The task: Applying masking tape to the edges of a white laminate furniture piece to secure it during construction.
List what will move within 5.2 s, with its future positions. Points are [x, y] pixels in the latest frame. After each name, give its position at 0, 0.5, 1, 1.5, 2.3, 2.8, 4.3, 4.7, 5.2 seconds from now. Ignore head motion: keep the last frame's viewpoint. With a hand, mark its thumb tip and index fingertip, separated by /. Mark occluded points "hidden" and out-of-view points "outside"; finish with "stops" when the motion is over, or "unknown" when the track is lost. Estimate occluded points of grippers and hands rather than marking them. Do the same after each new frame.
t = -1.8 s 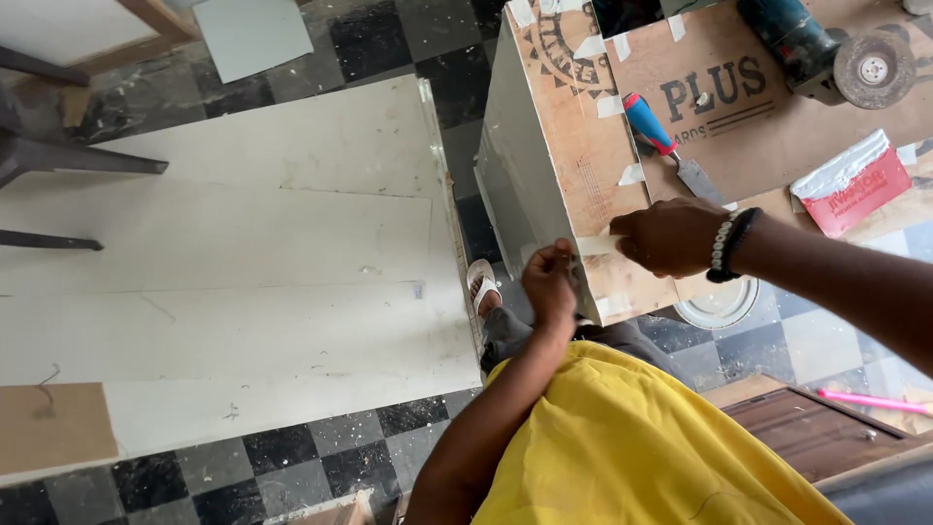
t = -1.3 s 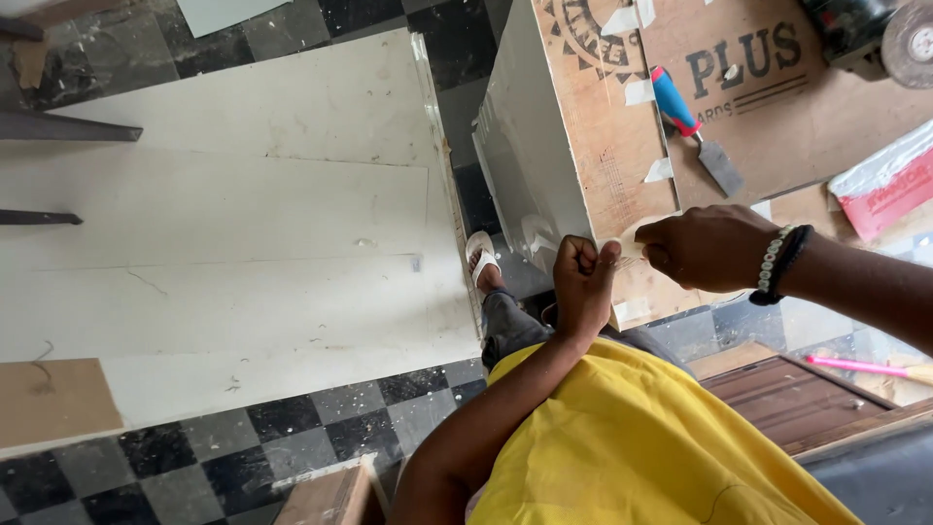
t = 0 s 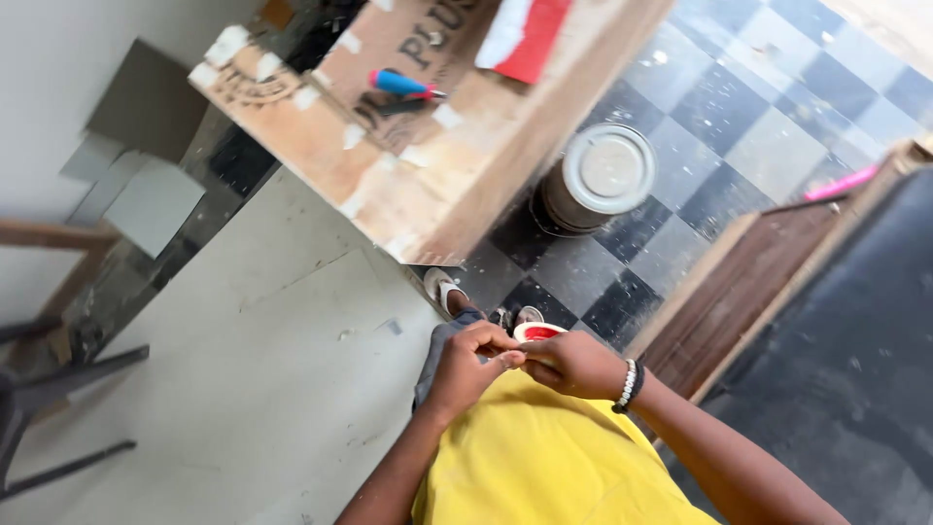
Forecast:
masking tape roll with red core: [539, 337] [560, 355] [447, 304] [356, 182] [392, 122] [265, 103] [261, 134] [282, 136] [300, 139]
left hand: [521, 356]/[513, 346] [542, 361]/[530, 356] [427, 302]/[432, 283] [316, 215]/[313, 210] [328, 180]/[334, 203] [339, 169]/[340, 190] [261, 169]/[245, 156] [266, 164]/[258, 160] [276, 164]/[269, 162]
right hand: [530, 372]/[515, 356] [551, 381]/[533, 351] [462, 332]/[405, 270] [356, 202]/[362, 191] [358, 174]/[371, 170] [285, 149]/[253, 140] [297, 170]/[237, 131] [313, 179]/[255, 137] [327, 182]/[282, 144]

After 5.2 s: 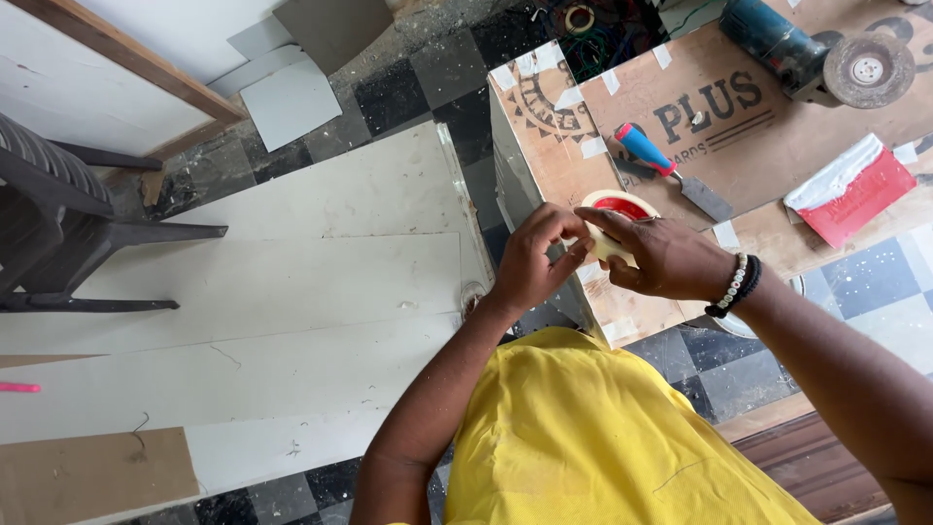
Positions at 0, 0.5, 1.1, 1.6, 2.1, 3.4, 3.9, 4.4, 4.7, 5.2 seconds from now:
masking tape roll with red core: [618, 225] [605, 224] [624, 187] [588, 151] [597, 133] [552, 145] [563, 111] [546, 96] [586, 148] [535, 162]
left hand: [593, 244]/[580, 234] [587, 248]/[567, 217] [536, 193]/[541, 204] [530, 180]/[525, 195] [542, 171]/[540, 193] [490, 147]/[498, 152] [511, 128]/[517, 140] [528, 128]/[517, 132] [531, 138]/[503, 132] [516, 150]/[514, 147]
right hand: [608, 268]/[583, 210] [592, 264]/[575, 202] [594, 198]/[601, 192] [572, 168]/[585, 178] [568, 192]/[558, 177] [531, 153]/[532, 140] [548, 120]/[555, 131] [510, 150]/[487, 137] [554, 188]/[539, 152] [530, 178]/[504, 122]

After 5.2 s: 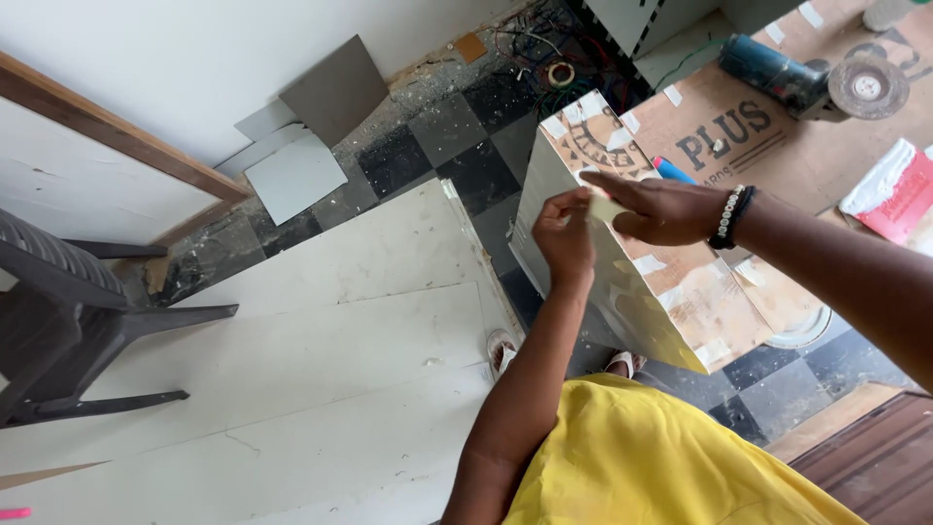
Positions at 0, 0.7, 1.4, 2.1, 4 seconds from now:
masking tape roll with red core: [618, 204] [605, 123] [583, 102] outside outside
left hand: [594, 196]/[586, 193] [539, 150]/[542, 168] [559, 145]/[528, 153] [566, 130]/[540, 145] unknown
right hand: [623, 219]/[587, 171] [593, 134]/[589, 133] [557, 144]/[539, 133] outside outside

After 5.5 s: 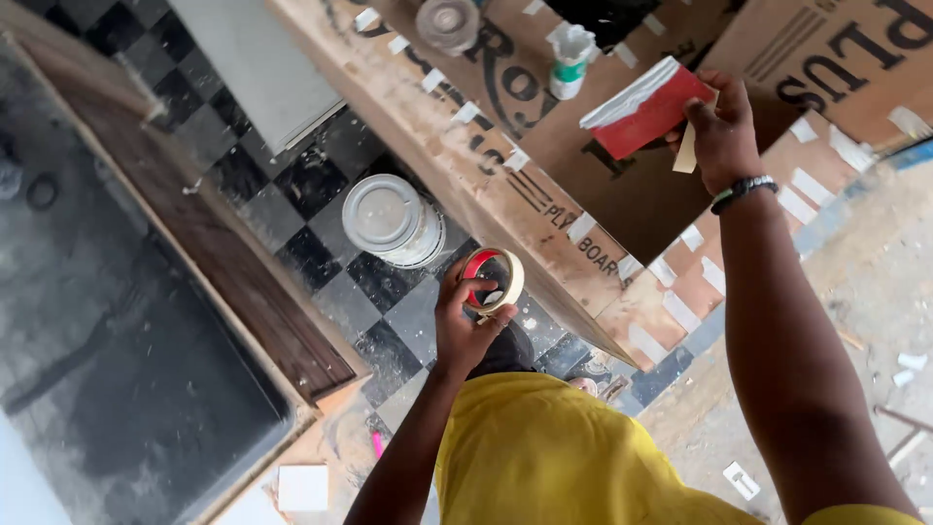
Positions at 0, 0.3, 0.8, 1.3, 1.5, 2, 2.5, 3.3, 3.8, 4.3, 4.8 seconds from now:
masking tape roll with red core: [688, 143] [642, 160] [629, 180] [621, 165] [621, 165] hidden hidden hidden hidden hidden hidden
red putty scraper with white-coated edge: [647, 109] [609, 126] [585, 155] [571, 142] [571, 142] hidden hidden hidden hidden hidden hidden
masking tape roll with red core: [491, 280] [423, 265] [460, 126] [597, 160] [583, 187] hidden hidden hidden hidden hidden hidden
left hand: [521, 312]/[496, 289] [457, 282]/[432, 269] [488, 172]/[465, 145] [594, 212]/[596, 140] [564, 233]/[556, 214] [649, 400]/[609, 356] [662, 399]/[616, 363] [632, 361]/[613, 341] [632, 355]/[619, 345] [646, 388]/[627, 378] [643, 391]/[636, 384]
right hand: [691, 105]/[698, 84] [637, 125]/[634, 123] [611, 159]/[628, 143] [629, 178]/[629, 171] [657, 198]/[663, 178] [732, 361]/[747, 334] [702, 407]/[702, 390] [657, 386]/[654, 374] [659, 372]/[653, 366] [657, 378]/[649, 368] [665, 364]/[664, 364]

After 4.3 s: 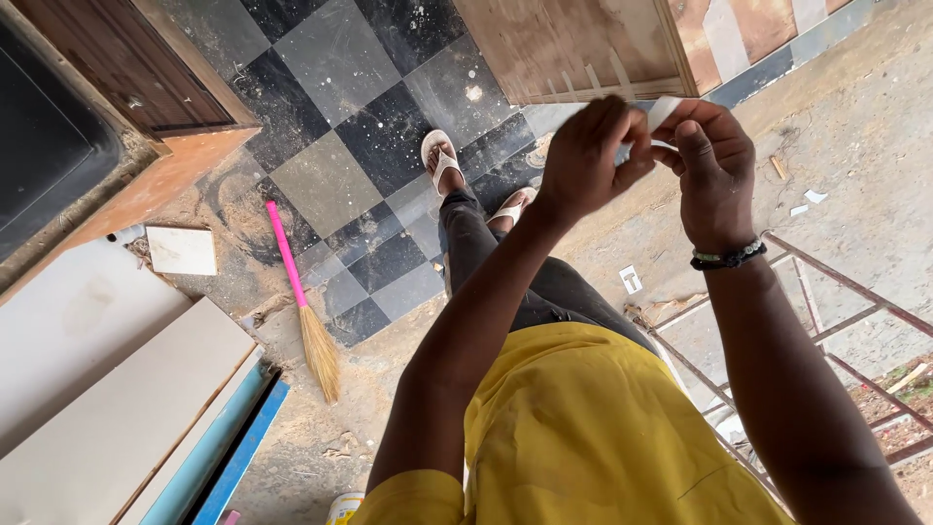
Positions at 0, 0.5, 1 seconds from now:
left hand: [658, 139]/[638, 120] [647, 147]/[641, 135] [679, 98]/[650, 87]
right hand: [687, 122]/[674, 109] [696, 108]/[691, 111] [704, 110]/[706, 110]

